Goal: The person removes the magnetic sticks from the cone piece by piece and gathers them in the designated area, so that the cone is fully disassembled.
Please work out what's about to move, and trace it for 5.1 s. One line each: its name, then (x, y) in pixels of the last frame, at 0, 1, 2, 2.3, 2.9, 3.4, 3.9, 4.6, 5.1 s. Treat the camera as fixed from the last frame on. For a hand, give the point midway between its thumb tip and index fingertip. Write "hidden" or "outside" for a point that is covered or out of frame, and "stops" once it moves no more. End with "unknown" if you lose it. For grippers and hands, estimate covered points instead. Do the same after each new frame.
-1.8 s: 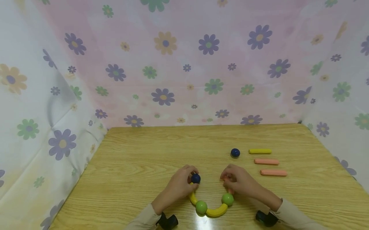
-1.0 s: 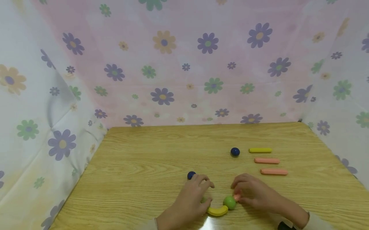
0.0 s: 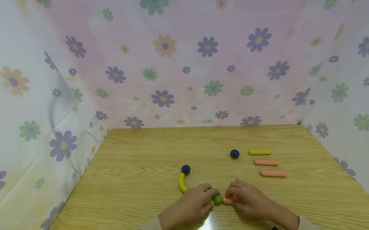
curved pink magnetic stick: (231, 201) (249, 186) (254, 174) (256, 170) (269, 161) (281, 155) (290, 155) stops
left hand: (220, 201) (217, 200) (217, 200) (216, 200) (216, 200) (216, 200) (216, 200) (214, 199) (204, 205)
right hand: (232, 203) (250, 190) (254, 177) (254, 172) (267, 162) (281, 157) (291, 154) (290, 153) (287, 152)

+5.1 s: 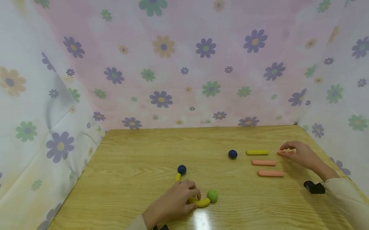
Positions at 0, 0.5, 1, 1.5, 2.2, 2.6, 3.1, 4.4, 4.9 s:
green magnetic ball: (212, 195) (212, 195) (212, 195) (212, 195) (213, 195) (213, 193) (214, 193) (242, 175) (234, 160)
right hand: (284, 152) (268, 160) (245, 177) (228, 189) (215, 197) (213, 198) (214, 197) (241, 178) (235, 163)

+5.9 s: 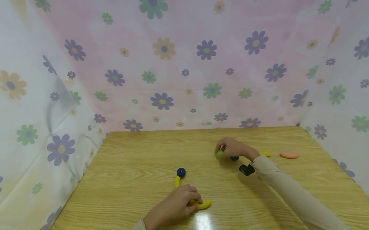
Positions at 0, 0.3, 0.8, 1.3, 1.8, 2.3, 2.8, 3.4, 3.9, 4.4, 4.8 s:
curved yellow magnetic stick: (202, 205) (202, 205) (202, 205) (202, 205) (199, 204) (199, 202) (203, 198) (205, 197) (206, 197) (220, 191) (235, 186)
green magnetic ball: hidden hidden hidden hidden (185, 196) (185, 196) (190, 197) (192, 198) stops
curved yellow magnetic stick: (177, 183) (177, 183) (177, 183) (177, 183) (177, 180) (177, 178) (181, 196) (182, 198) stops
dark blue magnetic ball: (181, 172) (181, 172) (181, 172) (181, 172) (181, 171) (179, 171) (173, 178) (172, 181) stops
left hand: (205, 208) (204, 208) (205, 208) (203, 208) (193, 199) (191, 198) (196, 201) stops
right hand: (222, 156) (221, 156) (222, 156) (223, 153) (221, 168) (212, 194) (207, 199) (208, 200) (208, 199) (221, 193) (235, 189)

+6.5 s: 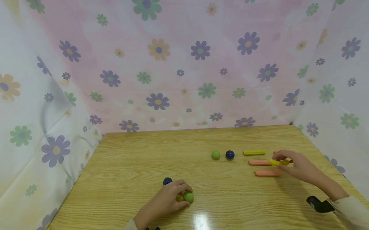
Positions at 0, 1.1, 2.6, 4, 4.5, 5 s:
curved yellow magnetic stick: (279, 162) (289, 163) stops
green magnetic ball: (189, 197) (189, 197) (191, 192) (193, 190) (194, 191) (204, 187)
left hand: (195, 201) (195, 200) (179, 197) stops
right hand: (279, 164) (290, 164) (233, 176) (194, 194) (194, 196) (204, 190)

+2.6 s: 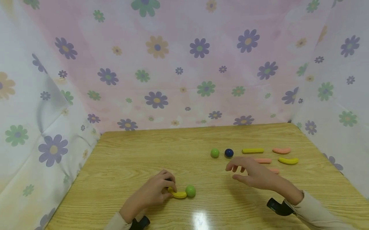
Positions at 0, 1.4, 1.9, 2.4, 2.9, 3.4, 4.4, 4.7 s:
green magnetic ball: (190, 191) (193, 189) (193, 189) (203, 185) (210, 177) (221, 169) (233, 163) (234, 164)
right hand: (232, 175) (193, 193) (193, 194) (203, 189) (211, 181) (221, 173) (234, 165) (235, 166)

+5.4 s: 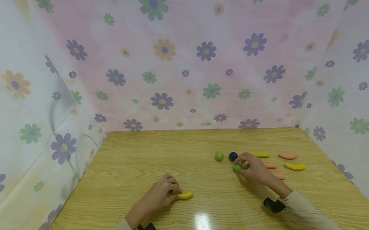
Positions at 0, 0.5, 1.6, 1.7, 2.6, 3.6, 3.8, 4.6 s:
curved yellow magnetic stick: (183, 195) (186, 197) (202, 198) (203, 199) (228, 192) (273, 182) (279, 179) (300, 178)
dark blue magnetic ball: hidden (172, 193) (187, 197) (188, 197) (192, 189) (211, 174) (214, 171) (222, 167)
left hand: (185, 197) (182, 198) (195, 201) (196, 201) (201, 193) (219, 176) (222, 174) (229, 168)
right hand: (239, 169) (228, 173) (204, 202) (205, 202) (229, 196) (275, 184) (282, 182) (302, 180)

